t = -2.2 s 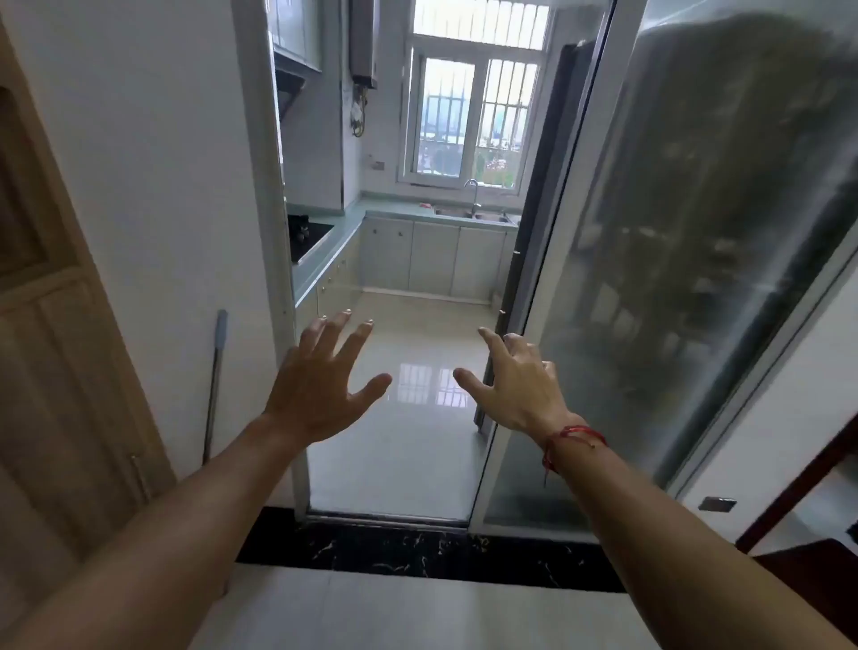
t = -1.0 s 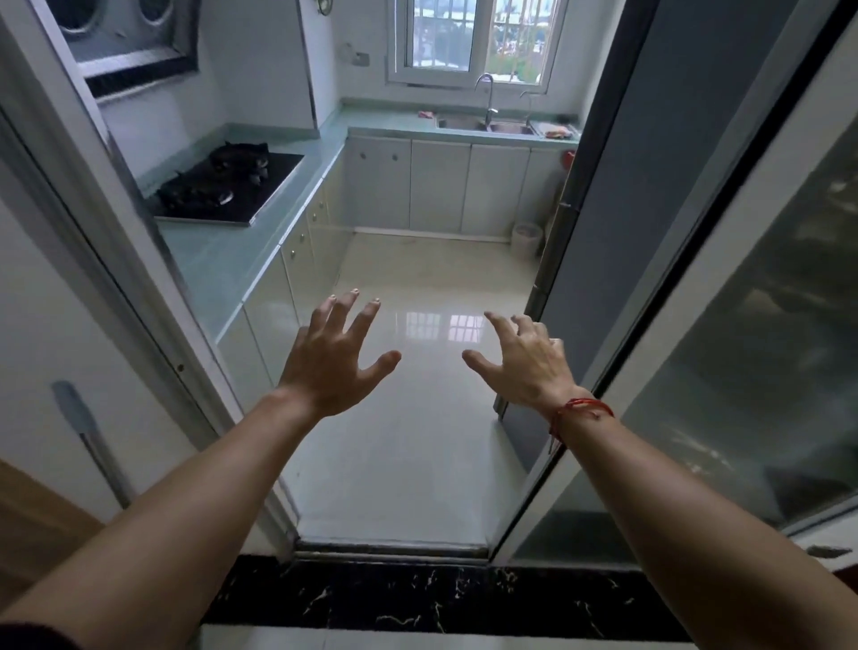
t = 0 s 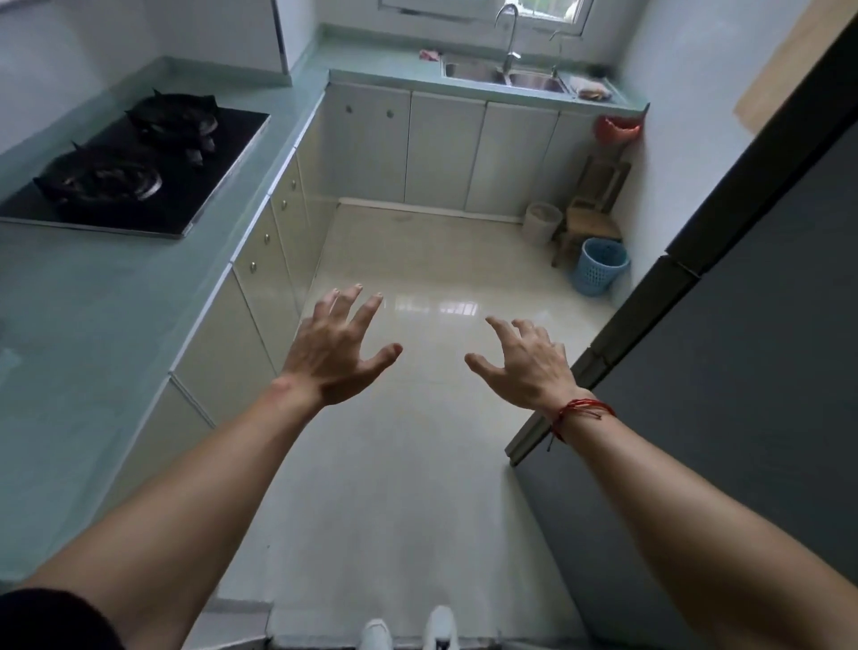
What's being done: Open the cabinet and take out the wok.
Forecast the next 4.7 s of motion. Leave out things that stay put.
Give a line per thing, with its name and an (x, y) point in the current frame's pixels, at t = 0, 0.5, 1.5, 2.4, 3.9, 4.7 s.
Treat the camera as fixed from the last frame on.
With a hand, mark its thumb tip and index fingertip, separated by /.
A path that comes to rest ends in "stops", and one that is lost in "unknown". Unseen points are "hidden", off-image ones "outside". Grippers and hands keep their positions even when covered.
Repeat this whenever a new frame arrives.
beige cabinet door: (225, 351) (225, 351) (225, 351) (225, 351) (260, 334) (297, 308)
left hand: (396, 345)/(373, 299) (396, 281)/(366, 255) (239, 293)/(195, 303) (182, 339)/(137, 346) (189, 342)/(146, 342) (192, 348)/(148, 347)
right hand: (469, 352)/(491, 314) (451, 282)/(457, 254) (278, 275)/(266, 253) (205, 316)/(210, 312) (253, 318)/(256, 325) (320, 273)/(314, 261)

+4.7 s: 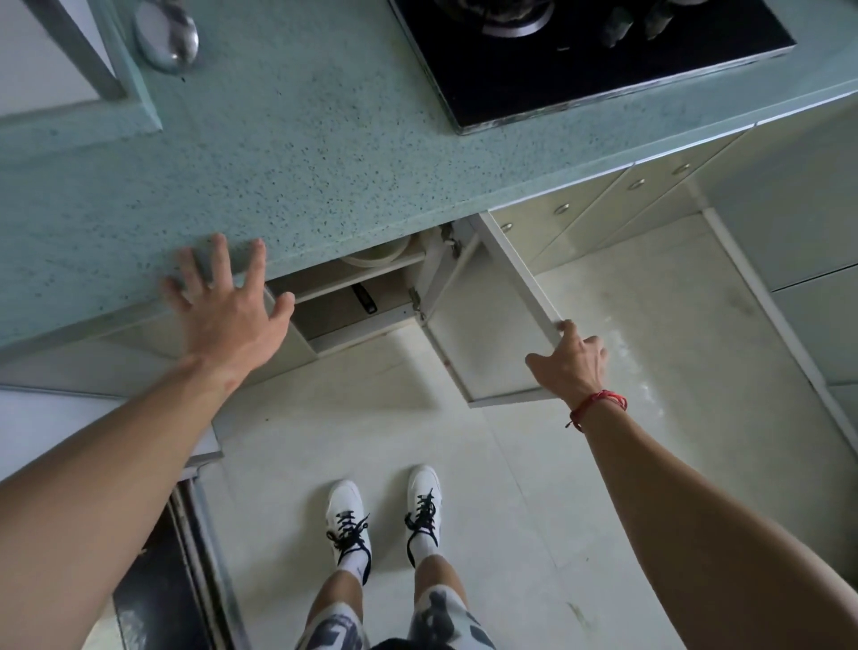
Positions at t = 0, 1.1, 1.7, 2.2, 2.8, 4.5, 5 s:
black wok with long handle: (362, 295) (362, 295) (362, 295) (362, 295) (357, 321) (385, 335) (378, 340)
left hand: (288, 295)/(253, 245) (345, 353)/(324, 327) (357, 326)/(343, 301) (350, 296)/(341, 283) (363, 301)/(364, 300) (351, 271)/(341, 257) unknown
right hand: (534, 358)/(554, 327) (411, 350)/(425, 300) (376, 327)/(382, 296) (351, 299)/(355, 283) (363, 319)/(370, 308) (390, 360)/(394, 364) (404, 377)/(415, 385)

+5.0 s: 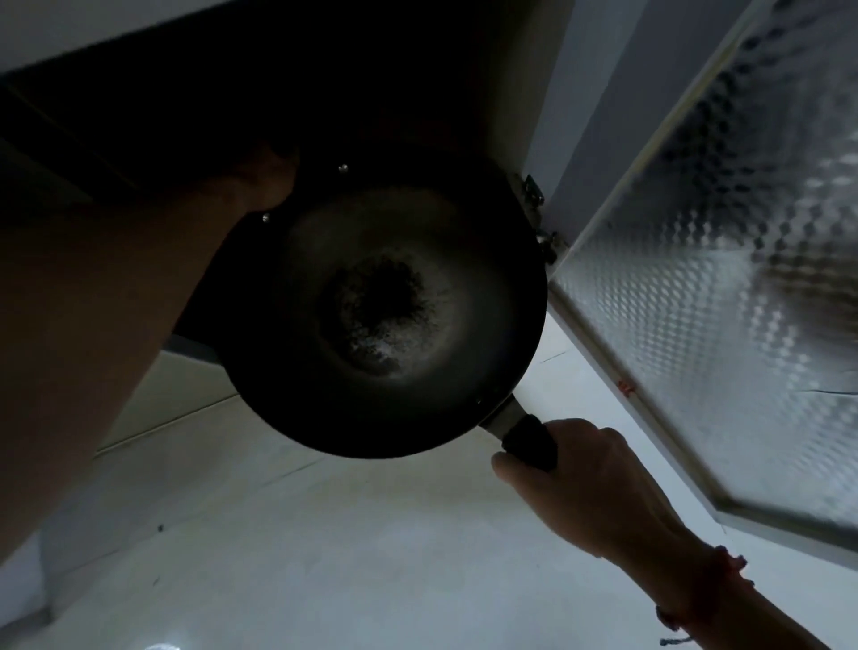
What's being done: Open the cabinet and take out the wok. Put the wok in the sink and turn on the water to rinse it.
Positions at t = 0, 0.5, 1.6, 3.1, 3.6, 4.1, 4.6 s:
right hand: (501, 445)/(545, 480) (634, 638)/outside unknown

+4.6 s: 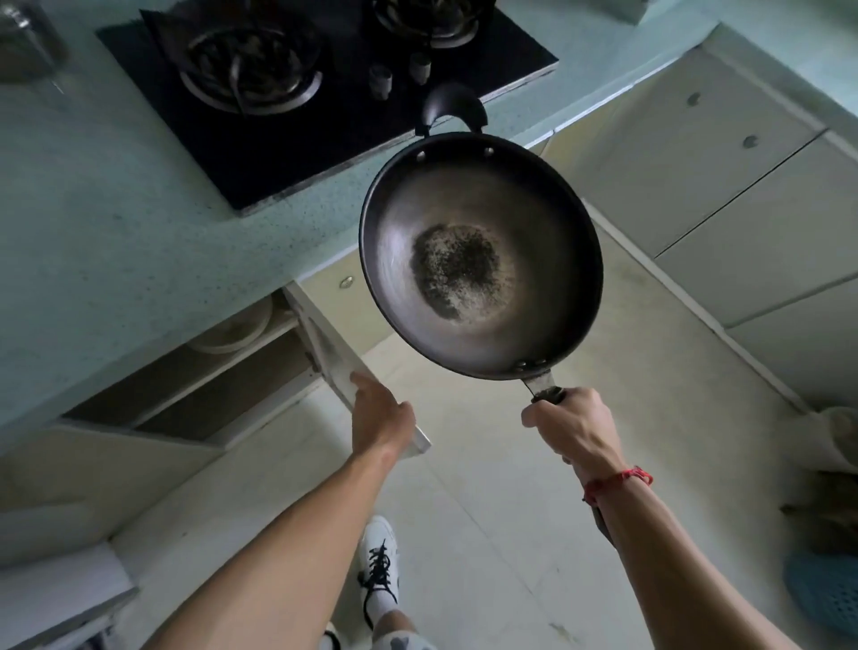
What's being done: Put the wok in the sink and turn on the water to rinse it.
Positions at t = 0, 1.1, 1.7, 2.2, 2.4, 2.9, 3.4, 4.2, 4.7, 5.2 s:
beige cabinet door: (345, 371) (238, 388) (212, 405) (207, 402) (210, 397) (207, 393) (236, 389) stops
black wok with long handle: (480, 256) (284, 236) (261, 227) (248, 231) (240, 228) (224, 227) (231, 233) (408, 234) (585, 289) (692, 392)
left hand: (395, 406)/(360, 384) (172, 483)/(192, 432) (112, 448)/(71, 362) (90, 433)/(43, 351) (69, 433)/(47, 357) (49, 427)/(39, 356) (50, 381)/(19, 342) outside/(262, 52) (464, 87)/(470, 100) (558, 136)/(544, 176)
right hand: (531, 424)/(546, 423) (366, 409)/(378, 412) (341, 398)/(362, 400) (330, 397)/(342, 399) (325, 393)/(334, 396) (324, 391)/(337, 391) (347, 392)/(361, 394) (563, 407)/(569, 402) (754, 451)/(754, 435) outside

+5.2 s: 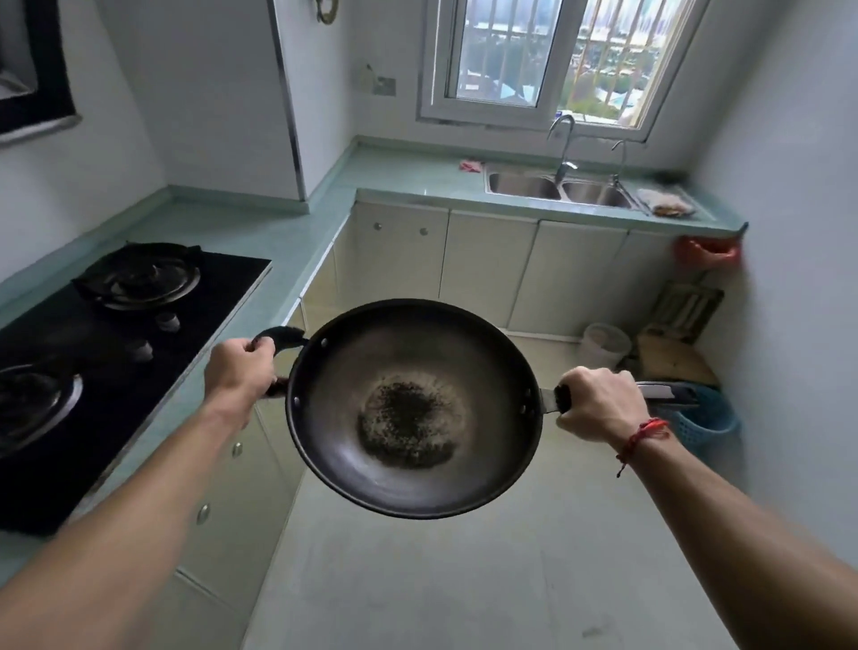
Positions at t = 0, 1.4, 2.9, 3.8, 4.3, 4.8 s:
black wok with long handle: (414, 409) (582, 366) (566, 214) (537, 174) (536, 171) (529, 174)
left hand: (266, 344)/(271, 367) (447, 301)/(455, 318) (503, 177)/(508, 186) (488, 148)/(491, 156) stops
right hand: (571, 409)/(570, 404) (738, 376)/(729, 370) (643, 222)/(640, 221) (596, 178)/(595, 178) (587, 172)/(585, 173) (574, 176)/(572, 176)

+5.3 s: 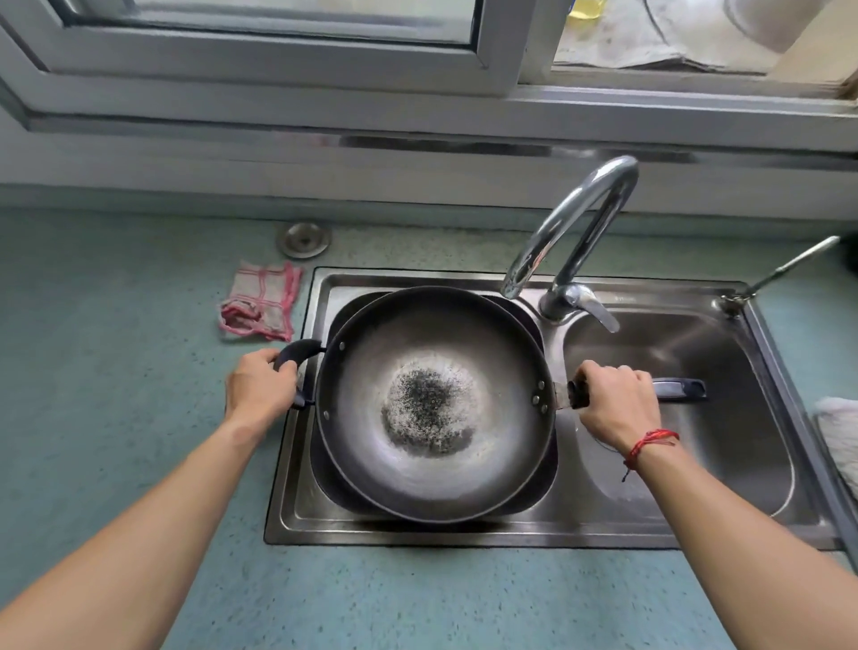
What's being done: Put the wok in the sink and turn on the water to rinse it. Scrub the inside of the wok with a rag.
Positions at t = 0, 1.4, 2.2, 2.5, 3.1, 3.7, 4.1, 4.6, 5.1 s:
white and pink checked rag: (260, 300) (269, 301) (325, 325) (345, 369) (359, 374) (412, 408) (408, 431) (422, 437) (402, 411)
left hand: (288, 362)/(297, 364) (254, 287)/(233, 298) (311, 306)/(314, 311) (332, 348)/(338, 351) (348, 353)/(350, 360) (403, 396)/(412, 390) (373, 381)/(373, 388) (304, 345)/(286, 358) (309, 343)/(285, 359)
right hand: (592, 400)/(584, 387) (564, 362)/(580, 346) (599, 323)/(592, 322) (602, 325)/(595, 320) (599, 317)/(589, 318) (432, 386)/(423, 407) (417, 423)/(409, 405) (433, 423)/(449, 396) (372, 420)/(371, 420)

